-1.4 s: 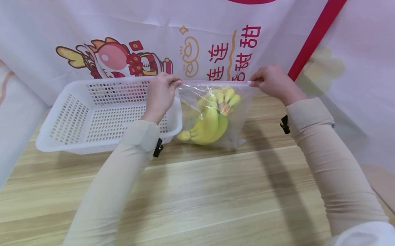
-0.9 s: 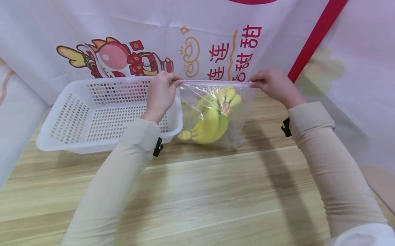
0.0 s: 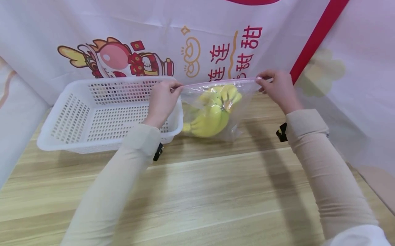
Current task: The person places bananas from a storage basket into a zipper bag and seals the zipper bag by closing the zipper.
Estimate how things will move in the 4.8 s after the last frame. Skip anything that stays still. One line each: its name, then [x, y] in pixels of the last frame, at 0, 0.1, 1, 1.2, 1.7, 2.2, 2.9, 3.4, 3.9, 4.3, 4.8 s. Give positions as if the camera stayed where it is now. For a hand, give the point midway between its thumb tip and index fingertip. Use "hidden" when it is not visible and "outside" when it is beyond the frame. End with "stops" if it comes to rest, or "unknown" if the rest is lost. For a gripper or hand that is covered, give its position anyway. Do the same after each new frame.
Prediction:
clear zipper bag of bananas: [215, 111] [215, 112] [222, 112] [223, 112] [222, 110] [217, 105] [215, 104] [215, 103] [216, 102] [221, 100] [228, 98]
left hand: [181, 87] [183, 89] [202, 98] [203, 98] [201, 96] [196, 96] [198, 105] [199, 104] [200, 103] [202, 100] [212, 105]
right hand: [252, 79] [252, 80] [254, 94] [246, 104] [238, 109] [232, 105] [230, 105] [220, 107] [220, 105] [223, 102] [234, 99]

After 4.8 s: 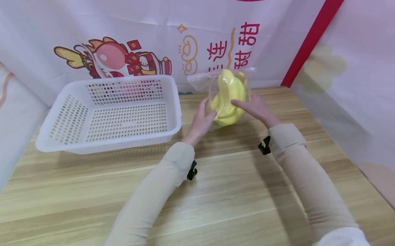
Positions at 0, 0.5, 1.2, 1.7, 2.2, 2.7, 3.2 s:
clear zipper bag of bananas: [226, 96] [237, 98] [240, 98] [239, 98] [234, 100] [228, 101] [224, 101]
left hand: [210, 103] [218, 105] [221, 105] [219, 105] [217, 106] [210, 105] [206, 104]
right hand: [232, 97] [244, 93] [248, 89] [250, 86] [247, 86] [240, 87] [238, 84]

